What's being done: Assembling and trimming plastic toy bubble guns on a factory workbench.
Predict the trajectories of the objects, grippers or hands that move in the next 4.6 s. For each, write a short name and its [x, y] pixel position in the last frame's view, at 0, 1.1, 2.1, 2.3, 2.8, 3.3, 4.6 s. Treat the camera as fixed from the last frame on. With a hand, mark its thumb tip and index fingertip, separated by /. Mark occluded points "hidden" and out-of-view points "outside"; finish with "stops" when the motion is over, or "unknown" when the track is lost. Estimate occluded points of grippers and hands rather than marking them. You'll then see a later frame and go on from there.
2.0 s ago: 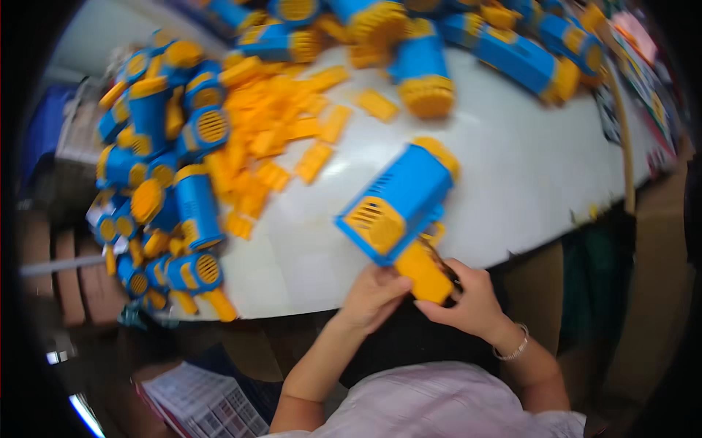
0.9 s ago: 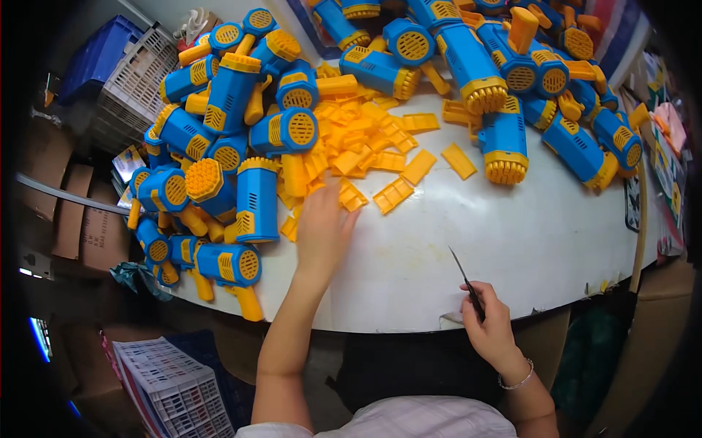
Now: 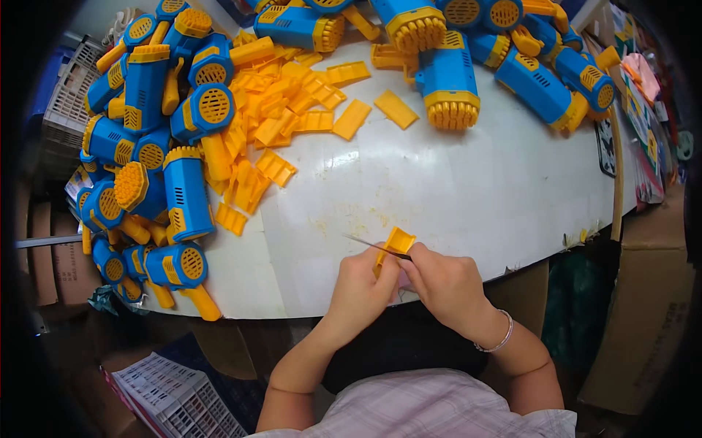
black trimming knife: [393, 252] [428, 231] [409, 259] [411, 261] [428, 239] [431, 232] [412, 261]
yellow plastic battery cover: [396, 246] [397, 263] [405, 263] [407, 257] [400, 258] [404, 263] [383, 263]
left hand: [392, 257]/[395, 263] [396, 270]/[393, 272] [402, 269]/[397, 277] [401, 268]/[397, 272] [402, 268]/[398, 269] [404, 266]/[398, 270] [388, 255]/[395, 258]
right hand: [406, 263]/[419, 265] [428, 264]/[444, 268] [428, 272]/[445, 275] [432, 271]/[449, 274] [435, 265]/[452, 269] [438, 254]/[456, 257] [424, 268]/[430, 268]

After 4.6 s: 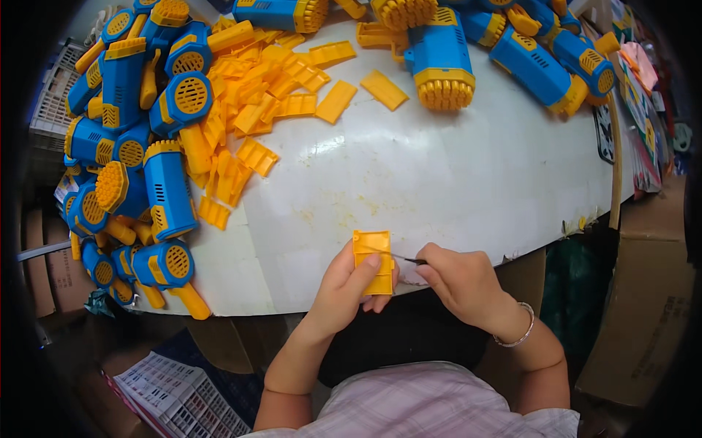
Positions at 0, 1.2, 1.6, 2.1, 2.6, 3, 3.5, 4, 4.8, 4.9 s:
black trimming knife: [406, 258] [397, 256] [406, 255] [403, 250] [439, 200] [452, 135] [505, 58] [539, 202] [464, 231] [471, 233]
yellow plastic battery cover: [373, 262] [378, 260] [372, 263] [379, 257] [391, 255] [368, 260] [333, 208] [472, 172] [455, 242] [460, 249]
blue and yellow bubble gun: [440, 59] [440, 59] [440, 59] [440, 59] [440, 59] [440, 59] [456, 71] [518, 122] [478, 169] [473, 174]
left hand: [378, 253]/[386, 255] [376, 250]/[387, 266] [377, 253]/[385, 272] [376, 248]/[384, 267] [389, 246]/[399, 261] [369, 259]/[381, 268] [325, 219]/[321, 159] [466, 159]/[459, 148] [446, 239]/[435, 227] [453, 249]/[446, 228]
right hand: [419, 266]/[427, 265] [426, 253]/[443, 252] [430, 255]/[447, 254] [427, 254]/[446, 254] [435, 229]/[433, 220] [448, 142]/[464, 146] [507, 107]/[520, 49] [530, 202]/[534, 192] [443, 280]/[452, 232] [446, 287]/[451, 242]

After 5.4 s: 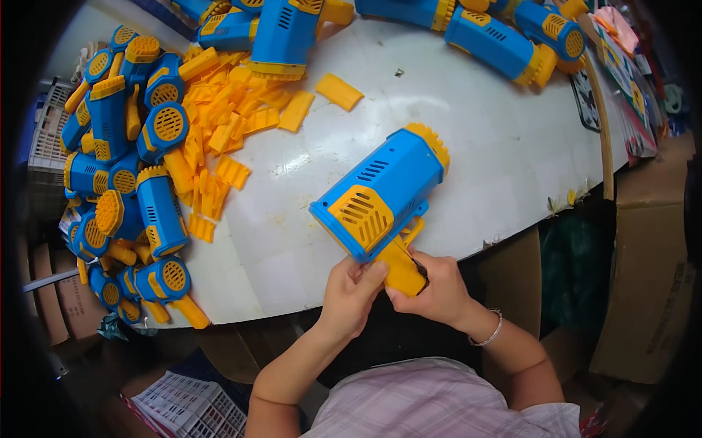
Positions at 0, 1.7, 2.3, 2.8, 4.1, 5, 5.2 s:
black trimming knife: [418, 266] [432, 173] [432, 173] [432, 173] [411, 153] [366, 210] [371, 194]
blue and yellow bubble gun: [381, 194] [352, 252] [358, 251] [314, 269] [88, 204] stops
yellow plastic battery cover: [295, 111] [295, 111] [295, 111] [295, 111] [295, 111] [349, 241] [375, 254]
left hand: [382, 265]/[390, 244] [342, 260]/[331, 229] [361, 261]/[326, 229] [295, 301]/[272, 260] [209, 119]/[194, 94] [312, 229]/[313, 217] [341, 266]/[341, 258]
right hand: [389, 291]/[396, 260] [403, 238]/[414, 237] [396, 203]/[399, 208] [440, 185]/[419, 165] [439, 190]/[423, 177] [367, 232]/[362, 220] [359, 233]/[348, 227]

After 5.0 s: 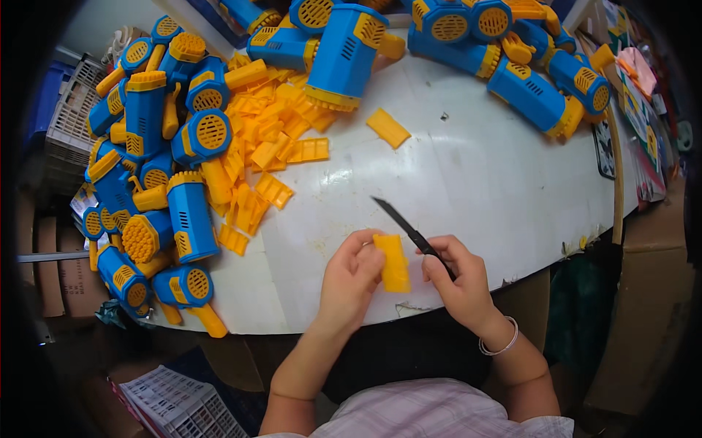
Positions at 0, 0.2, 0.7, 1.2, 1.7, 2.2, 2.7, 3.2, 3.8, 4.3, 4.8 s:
black trimming knife: [417, 238] [423, 225] [410, 256] [395, 279] [395, 283] [413, 237] [402, 276] [392, 275] [390, 276] [406, 261] [411, 241]
yellow plastic battery cover: [392, 263] [415, 276] [378, 277] [377, 287] [383, 289] [379, 287] [369, 285] [372, 277] [372, 274] [373, 277] [371, 283]
left hand: [382, 253]/[383, 242] [404, 287]/[409, 280] [383, 272]/[394, 274] [379, 283]/[388, 291] [385, 282]/[397, 296] [382, 277]/[388, 295] [374, 275]/[379, 290] [373, 270]/[378, 285] [376, 269]/[380, 282] [376, 271]/[381, 286] [374, 275]/[380, 290]
right hand: [429, 259]/[424, 249] [422, 260]/[409, 253] [427, 274]/[420, 264] [409, 293]/[413, 287] [407, 294]/[426, 294] [418, 266]/[431, 272] [413, 275]/[430, 276] [412, 276]/[428, 275] [415, 275]/[431, 274] stops

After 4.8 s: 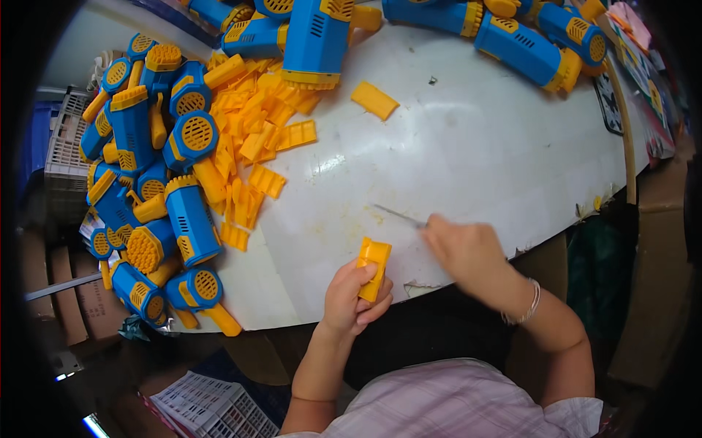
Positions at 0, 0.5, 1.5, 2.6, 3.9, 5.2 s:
black trimming knife: [411, 220] [427, 221] [397, 257] [406, 240] [418, 215] [550, 46]
yellow plastic battery cover: [373, 269] [381, 264] [390, 260] [391, 254] [392, 259] [308, 264]
left hand: [370, 263]/[377, 278] [384, 260]/[388, 265] [388, 260]/[389, 262] [393, 258]/[391, 246] [393, 257]/[396, 253] [286, 257]/[330, 242]
right hand: [418, 253]/[435, 252] [415, 255]/[416, 254] [411, 272]/[410, 258] [425, 243]/[439, 248] [433, 232]/[449, 234] [536, 68]/[551, 33]

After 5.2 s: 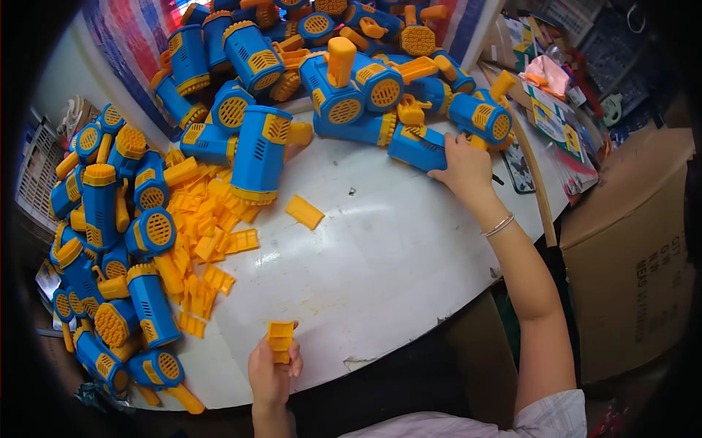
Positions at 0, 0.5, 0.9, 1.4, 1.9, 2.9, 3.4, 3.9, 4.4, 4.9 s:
black trimming knife: [448, 152] [429, 205] [425, 259] [367, 309] [378, 326] [391, 320] [397, 327] [397, 340] [385, 344] [365, 337]
yellow plastic battery cover: [281, 342] [307, 346] [353, 331] [335, 332] [361, 337] [383, 328] [287, 385] hidden hidden hidden
blue and yellow bubble gun: [431, 151] [380, 211] [379, 220] [326, 273] [333, 286] [361, 273] [247, 325] [61, 305] [69, 337] [76, 356]
left hand: [265, 337]/[293, 325] [303, 346]/[299, 330] [345, 334]/[344, 323] [331, 333]/[329, 327] [343, 336]/[354, 318] [373, 322]/[372, 302] [277, 391]/[276, 353] [91, 357]/[68, 336] [86, 362]/[81, 360] [195, 342]/[184, 330]
right hand: [436, 173]/[449, 141] [426, 236]/[430, 203] [411, 281]/[415, 260] [359, 324]/[354, 314] [365, 360]/[365, 329] [379, 345]/[379, 326] [395, 330]/[380, 349] [391, 352]/[385, 347] [377, 353]/[372, 349] [365, 350]/[354, 338]

